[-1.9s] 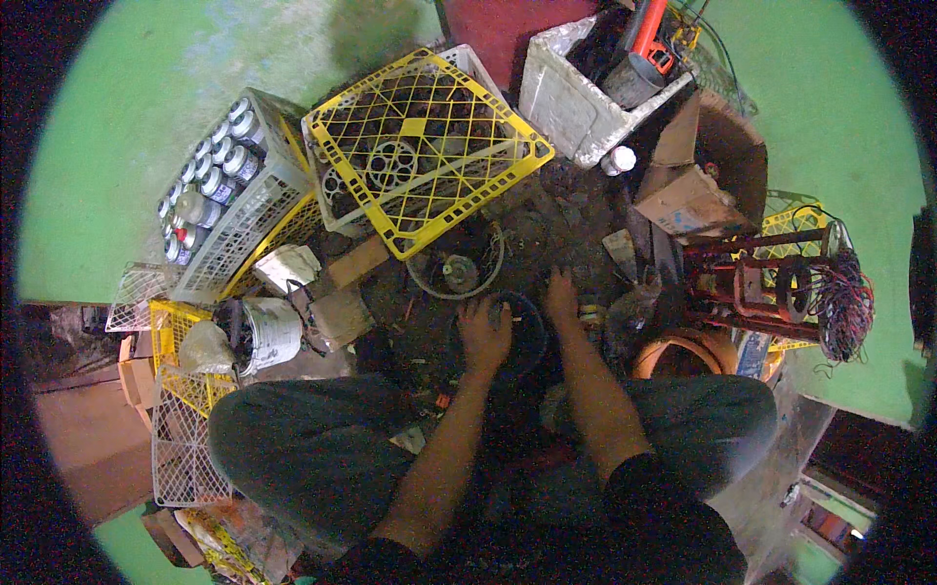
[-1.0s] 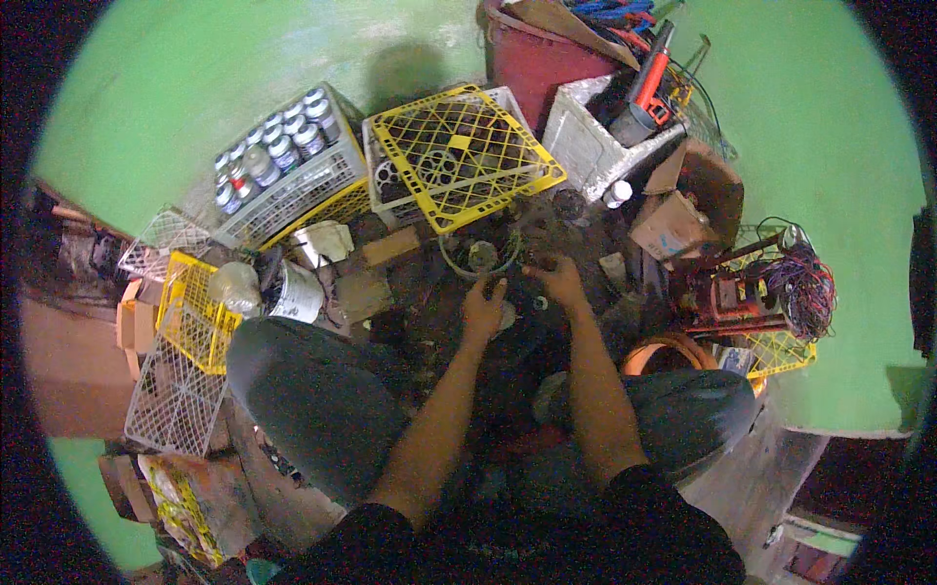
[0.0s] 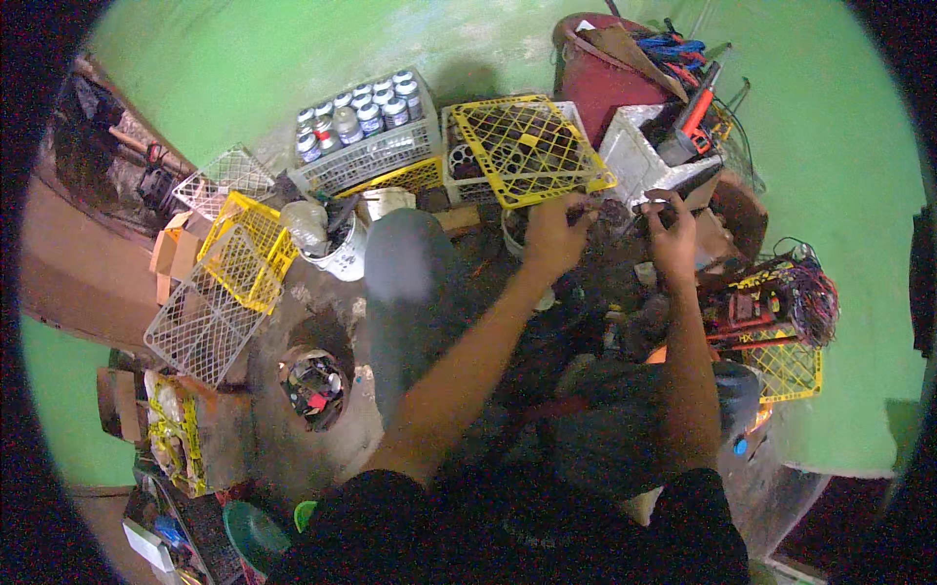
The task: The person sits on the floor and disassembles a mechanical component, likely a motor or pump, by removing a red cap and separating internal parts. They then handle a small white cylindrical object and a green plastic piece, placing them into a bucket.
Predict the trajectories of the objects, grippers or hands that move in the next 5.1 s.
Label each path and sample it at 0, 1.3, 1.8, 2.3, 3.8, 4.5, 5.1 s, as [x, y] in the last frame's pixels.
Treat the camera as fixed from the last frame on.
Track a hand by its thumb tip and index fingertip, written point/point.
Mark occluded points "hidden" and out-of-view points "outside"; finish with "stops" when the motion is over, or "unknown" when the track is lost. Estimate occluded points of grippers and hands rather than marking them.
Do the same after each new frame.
small dark motor part: [597, 209] [541, 273] [547, 275] [521, 282] hidden hidden hidden
small black round component: hidden hidden hidden hidden hidden [614, 321] [600, 285]
left hand: [590, 215]/[588, 204] [533, 273]/[527, 273] [543, 277]/[538, 272] [531, 283]/[524, 281] [584, 312]/[577, 291] [583, 315]/[578, 296] [602, 297]/[594, 270]
right hand: [643, 209]/[648, 198] [555, 275]/[561, 270] [557, 279]/[561, 269] [562, 305]/[570, 295] [610, 323]/[616, 312] [609, 320]/[617, 311] [602, 291]/[607, 275]

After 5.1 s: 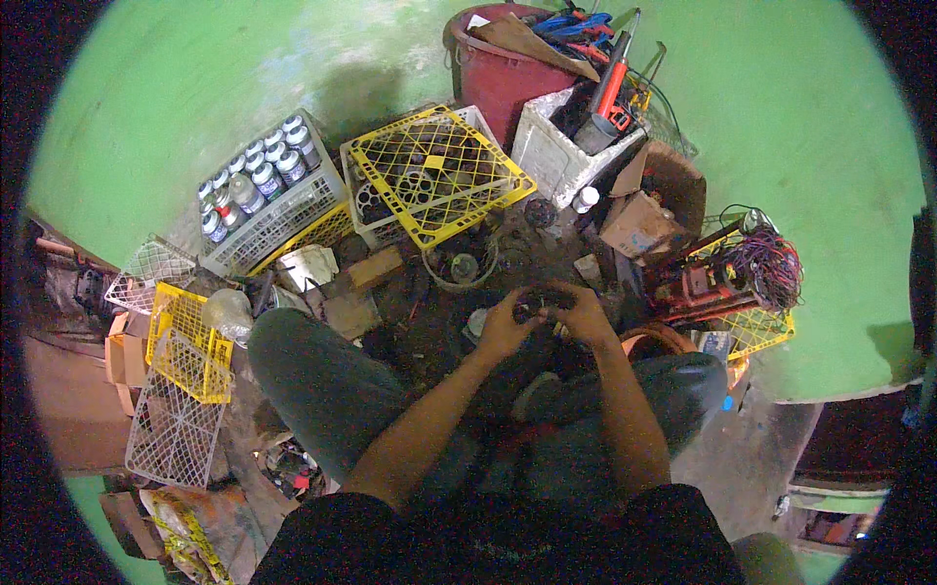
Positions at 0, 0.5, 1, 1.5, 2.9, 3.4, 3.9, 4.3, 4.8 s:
clear plastic bag: [605, 311] [605, 311] [605, 311] [605, 311] [602, 249] [574, 284] [566, 266] [547, 286] [546, 278]
small black round component: [539, 304] [526, 309] [498, 323] [511, 333] hidden hidden hidden hidden hidden
left hand: [544, 317]/[529, 289] [523, 321]/[515, 297] [497, 328]/[489, 317] [509, 328]/[499, 315] [546, 315]/[524, 293] [558, 301]/[549, 278] [555, 285]/[561, 273] [562, 287]/[559, 258] [552, 287]/[553, 265]
right hand: [542, 310]/[544, 290] [530, 313]/[537, 297] [499, 326]/[508, 309] [517, 343]/[523, 324] [626, 243]/[621, 242] [635, 219]/[631, 214] [608, 293]/[605, 274] [602, 292]/[603, 274] [591, 296]/[590, 279]

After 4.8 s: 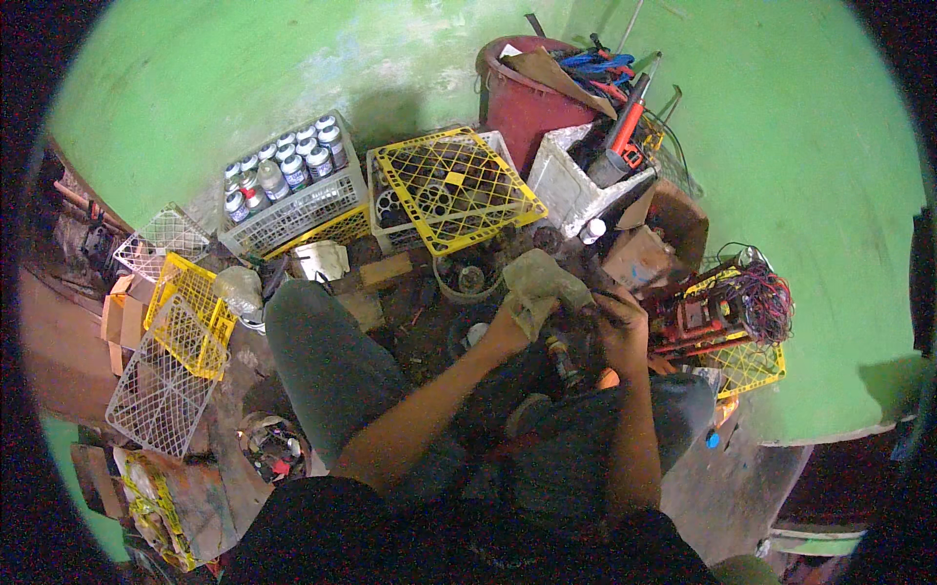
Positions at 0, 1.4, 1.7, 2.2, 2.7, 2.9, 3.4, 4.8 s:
yellow lattice crate lid: [457, 186] [457, 186] [457, 186] [457, 173] [447, 163] [403, 110] [467, 154] [443, 154]
clear plastic bag: [550, 288] [514, 129] [506, 140] [555, 172] [549, 173] [535, 176] [479, 155] [479, 155]
left hand: [555, 304]/[558, 283] [475, 135]/[475, 128] [456, 220]/[459, 186] [431, 218]/[457, 196] [404, 162]/[398, 143] [377, 135]/[374, 125] [431, 183]/[426, 153] [369, 228]/[387, 222]
right hand: [590, 315]/[591, 298] [567, 166]/[584, 114] [540, 153]/[549, 135] [591, 187]/[597, 187] [576, 204]/[570, 203] [557, 197]/[550, 196] [520, 198]/[526, 191] [541, 193]/[532, 195]

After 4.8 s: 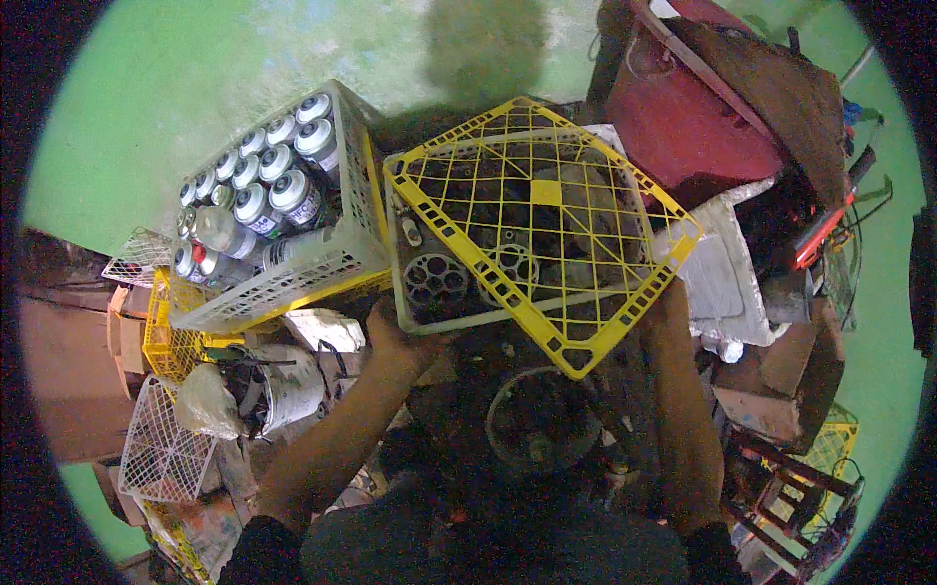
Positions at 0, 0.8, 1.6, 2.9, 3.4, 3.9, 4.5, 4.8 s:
white crate of machine parts: [520, 231] [503, 177] [501, 187] stops
round perforated metal disc: hidden hidden [656, 343] [661, 339] [684, 323] [551, 375] [558, 366] [552, 387]
left hand: [389, 296]/[421, 280] [402, 247]/[417, 234] [440, 313]/[449, 294] [532, 368]/[524, 329] [481, 378]/[469, 345] [521, 409]/[514, 363] [536, 370]/[540, 354] [525, 375]/[530, 359]
right hand: [666, 252]/[650, 247] [647, 187]/[632, 182] [664, 284]/[651, 272] [670, 342]/[680, 337] [701, 336]/[689, 323] [588, 388]/[588, 365] [601, 381]/[596, 362] [591, 392]/[593, 381]

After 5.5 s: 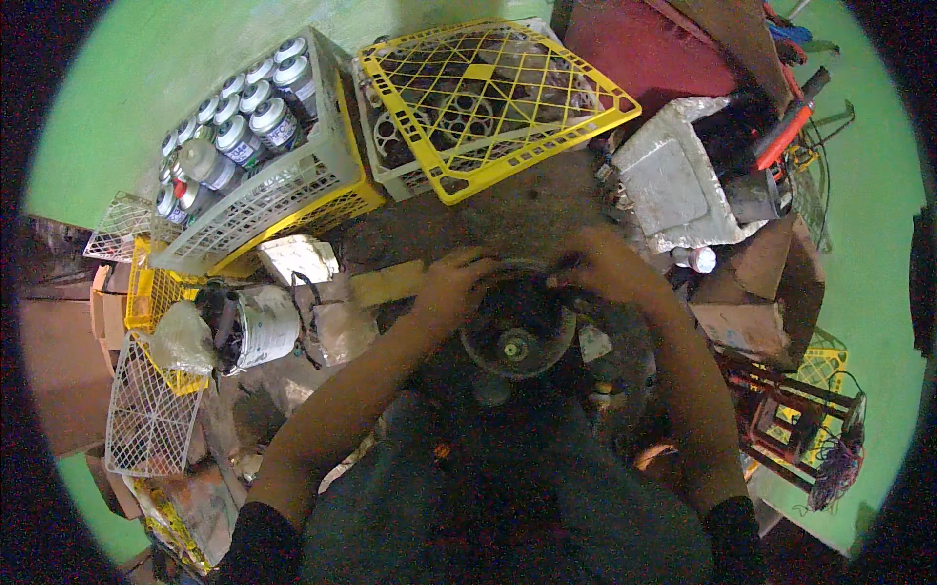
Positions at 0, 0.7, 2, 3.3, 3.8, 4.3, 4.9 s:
small pale metal fitting: hidden [635, 227] [648, 298] hidden hidden hidden hidden
left hand: [494, 283]/[498, 263] [490, 239]/[501, 226] [473, 290]/[471, 259] [533, 360]/[538, 304] [531, 350]/[536, 302] [529, 352]/[532, 303] [533, 342]/[530, 283]
right hand: [556, 281]/[559, 265] [619, 232]/[636, 207] [647, 306]/[640, 279] [552, 371]/[545, 345] [544, 356]/[548, 340] [563, 373]/[567, 355] [620, 313]/[618, 283]

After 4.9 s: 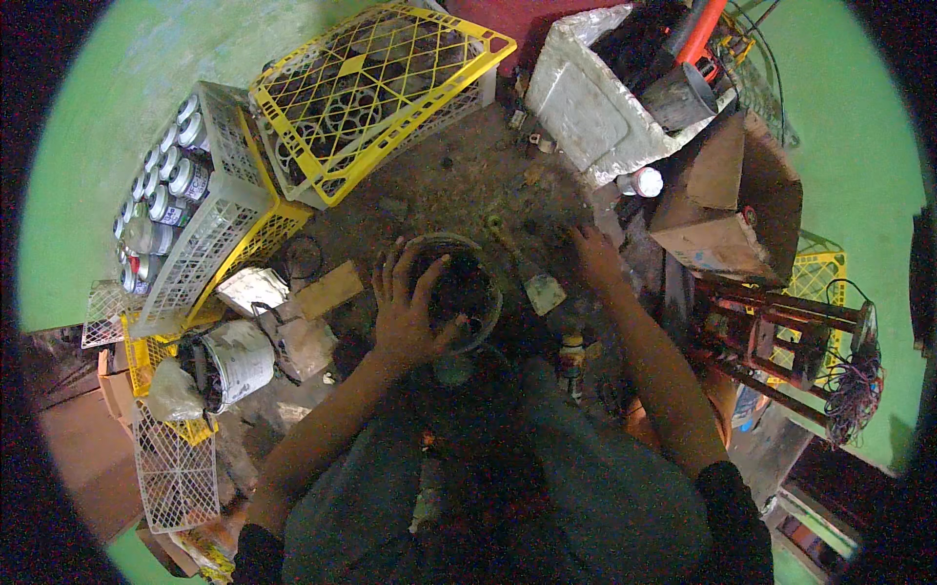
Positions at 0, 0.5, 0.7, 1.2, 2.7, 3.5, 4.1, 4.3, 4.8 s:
metal putty scraper: [542, 288] [542, 288] [542, 288] [542, 288] [542, 288] [542, 288] [542, 288] [560, 277] [615, 243]
left hand: [467, 315]/[445, 257] [467, 313]/[445, 255] [466, 312]/[448, 256] [466, 316]/[448, 257] [469, 314]/[452, 257] [468, 313]/[453, 258] [467, 316]/[452, 258] [451, 317]/[440, 256] [331, 312]/[352, 263]
right hand: [583, 259]/[573, 229] [569, 229]/[572, 205] [547, 238]/[545, 215] [537, 236]/[555, 210] [522, 325]/[501, 308] [503, 336]/[483, 323] [544, 282]/[550, 254] [526, 284]/[528, 253] [611, 252]/[620, 236]

